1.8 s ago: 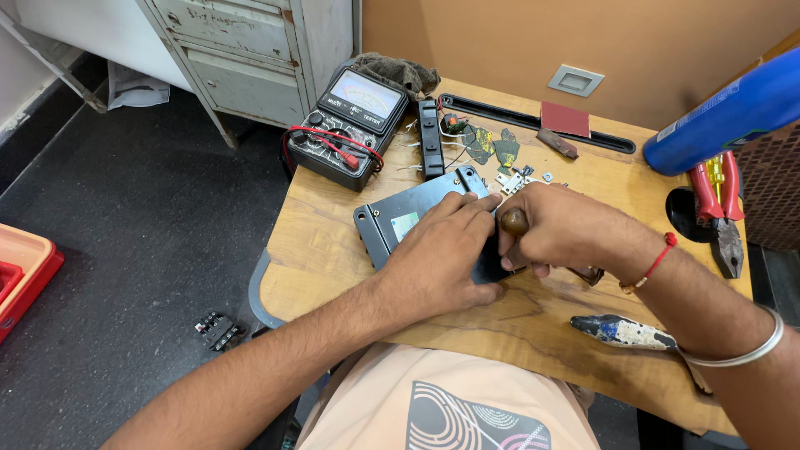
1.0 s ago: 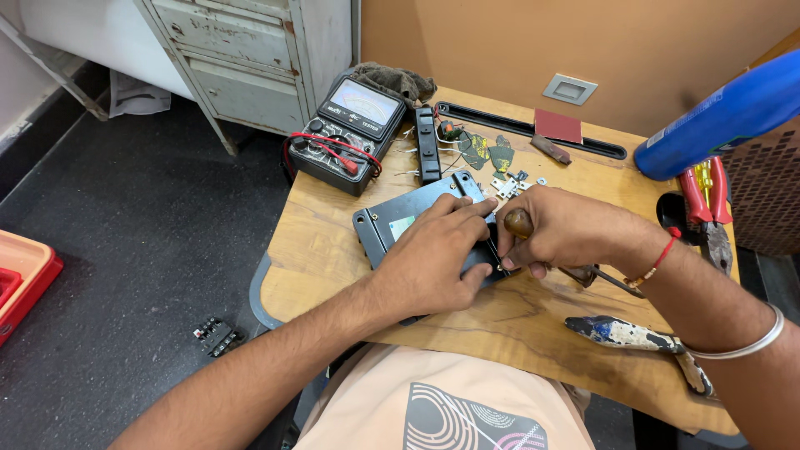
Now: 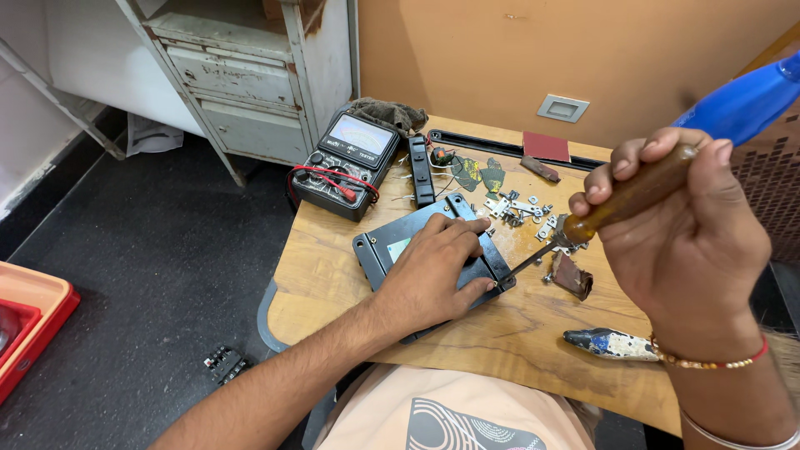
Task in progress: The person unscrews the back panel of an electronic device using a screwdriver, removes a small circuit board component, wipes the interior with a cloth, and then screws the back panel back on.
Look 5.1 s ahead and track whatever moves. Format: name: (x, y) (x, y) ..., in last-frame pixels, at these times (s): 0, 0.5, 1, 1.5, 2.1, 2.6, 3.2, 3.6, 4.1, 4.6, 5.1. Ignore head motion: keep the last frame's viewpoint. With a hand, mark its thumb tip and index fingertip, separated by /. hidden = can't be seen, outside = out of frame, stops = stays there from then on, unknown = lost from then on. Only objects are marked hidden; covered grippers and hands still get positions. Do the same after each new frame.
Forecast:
screwdriver with amber handle: (594, 221) (584, 222) (583, 223) (555, 226) (573, 228) (572, 229) (566, 223) (585, 239) (691, 242) (533, 273) (511, 266)
right hand: (727, 144)/(659, 181) (708, 155)/(649, 175) (701, 152)/(647, 168) (573, 219)/(577, 153) (563, 216)/(630, 148) (555, 236)/(640, 156) (539, 214)/(622, 164) (568, 232)/(652, 188) (666, 239)/(695, 191) (507, 285)/(506, 258) (495, 284)/(495, 254)

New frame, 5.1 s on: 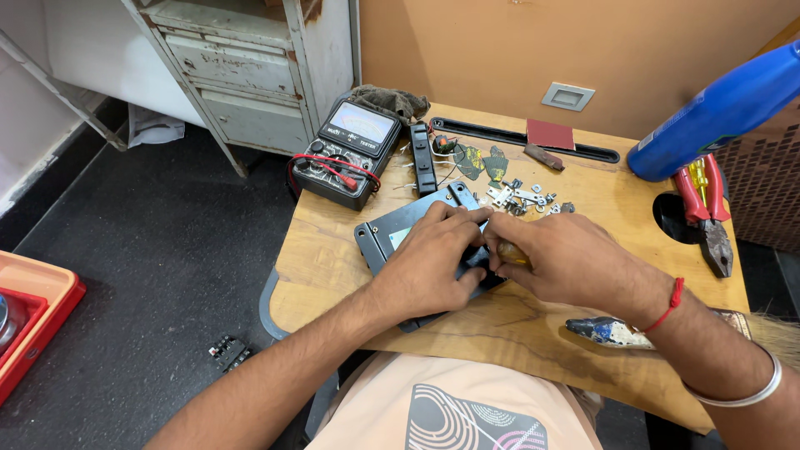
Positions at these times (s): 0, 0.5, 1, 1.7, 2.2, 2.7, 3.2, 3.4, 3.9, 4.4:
screwdriver with amber handle: (511, 254) (502, 258) (499, 254) (498, 250) (504, 238) (514, 229) (519, 223) (522, 224) (659, 187) (611, 260)
left hand: (475, 277)/(478, 247) (472, 289)/(478, 247) (472, 291)/(478, 246) (487, 303)/(475, 239) (483, 302)/(471, 254) (481, 303)/(476, 275) (487, 305)/(485, 266) (489, 303)/(490, 264) (486, 301)/(483, 274) (485, 301)/(484, 274)
right hand: (495, 272)/(495, 242) (493, 277)/(485, 236) (493, 272)/(485, 235) (487, 275)/(480, 235) (491, 269)/(488, 220) (492, 257)/(500, 213) (495, 262)/(500, 210) (491, 263)/(503, 215) (767, 84)/(690, 140) (788, 230)/(710, 275)

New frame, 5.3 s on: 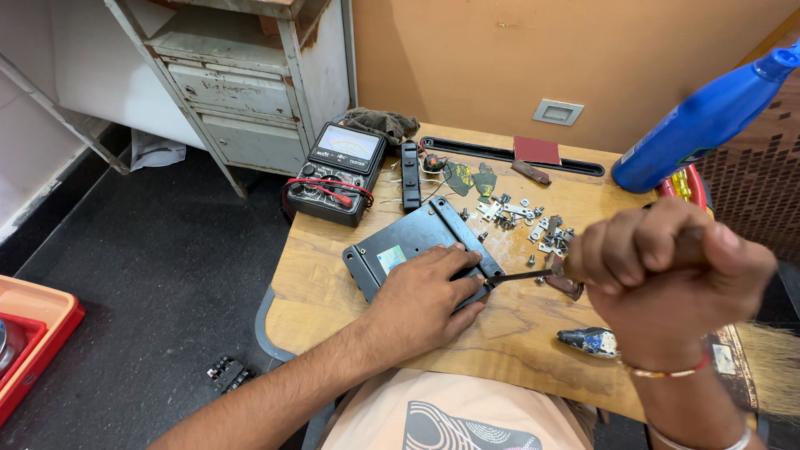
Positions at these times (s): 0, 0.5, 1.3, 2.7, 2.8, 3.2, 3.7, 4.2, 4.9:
screwdriver with amber handle: (569, 269) (577, 258) (575, 289) (543, 333) (525, 338) (512, 347) (539, 243) (478, 274) (474, 243)
small brass screw: hidden hidden hidden (506, 371) (506, 371) (504, 330) (502, 279) hidden hidden
left hand: (476, 312)/(475, 287) (475, 313)/(475, 286) (475, 309)/(472, 287) (458, 313)/(469, 277) (454, 312)/(472, 274) (452, 320)/(471, 274) (464, 314)/(470, 269) (467, 315)/(467, 278) (465, 316)/(467, 275)
right hand: (728, 233)/(655, 270) (617, 223)/(631, 200) (589, 310)/(624, 288) (541, 368)/(547, 352) (527, 371)/(526, 348) (504, 375)/(517, 352) (513, 285)/(523, 268) (493, 293)/(494, 273) (487, 273)/(486, 245)

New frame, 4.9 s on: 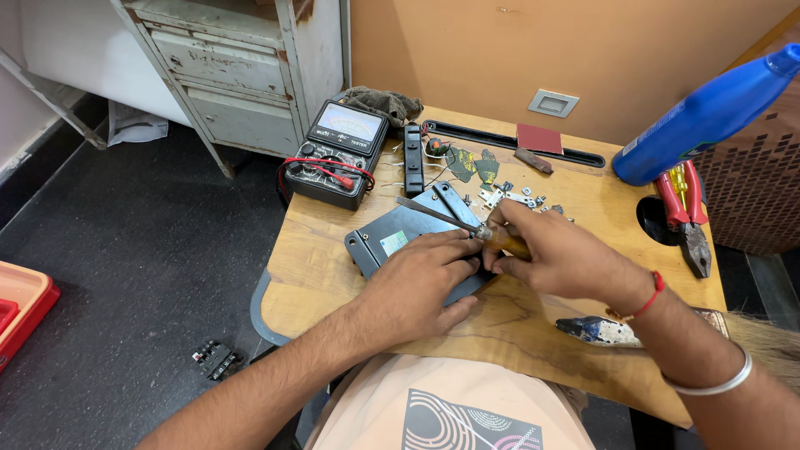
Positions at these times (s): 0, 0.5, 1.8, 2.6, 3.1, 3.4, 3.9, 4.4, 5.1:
screwdriver with amber handle: (481, 233) (479, 220) (477, 217) (549, 217) (584, 234) (577, 238) (576, 236) (572, 235) (563, 247)
right hand: (493, 264)/(493, 235) (492, 260)/(487, 223) (482, 263)/(504, 217) (549, 244)/(553, 203) (646, 231)/(597, 209) (638, 240)/(587, 215) (641, 233)/(586, 212) (635, 230)/(583, 210) (627, 257)/(631, 248)

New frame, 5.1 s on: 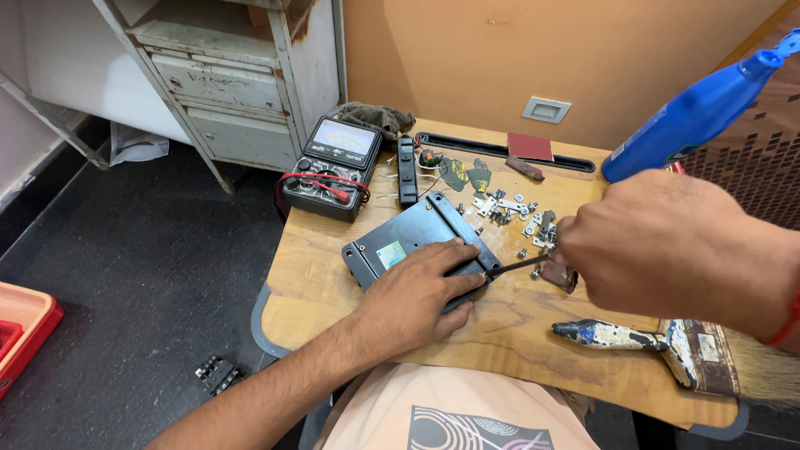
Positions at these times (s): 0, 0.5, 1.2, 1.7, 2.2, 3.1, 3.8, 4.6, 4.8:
screwdriver with amber handle: (555, 255) (527, 253) (517, 253) (534, 257) (527, 254) (545, 212) (555, 231) (540, 225) (562, 210)
left hand: (466, 312)/(477, 279) (464, 312)/(475, 282) (466, 311)/(475, 282) (470, 319)/(474, 288) (514, 279)/(507, 270) (500, 272)/(501, 267) (502, 280)/(507, 270) (496, 278)/(505, 275) (502, 284)/(504, 269)
right hand: (617, 264)/(621, 254) (573, 242)/(576, 226) (585, 228)/(584, 212) (557, 247)/(604, 250) (550, 256)/(585, 237) (554, 189)/(539, 160) (540, 188)/(572, 155) (517, 217)/(551, 152) (536, 191)/(577, 154)

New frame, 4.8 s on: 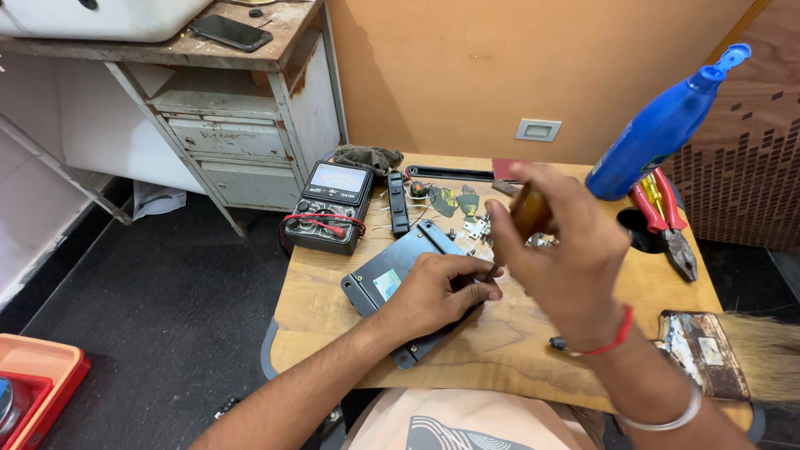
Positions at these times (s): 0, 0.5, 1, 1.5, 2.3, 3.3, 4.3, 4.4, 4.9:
screwdriver with amber handle: (521, 219) (524, 226) (522, 214) (511, 219) (500, 209) (492, 239) (531, 234) (532, 236) (509, 254)
left hand: (489, 292)/(490, 277) (487, 281)/(493, 272) (486, 278)/(493, 271) (480, 276)/(488, 269) (477, 282)/(475, 279) (480, 280)/(482, 277) (454, 263)/(470, 265) stops
right hand: (500, 204)/(525, 169) (489, 207)/(542, 167) (496, 202)/(514, 172) (486, 204)/(519, 162) (478, 213)/(494, 162) (496, 158)/(505, 210) (535, 184)/(536, 234) (544, 197)/(549, 247) (531, 188)/(517, 248)

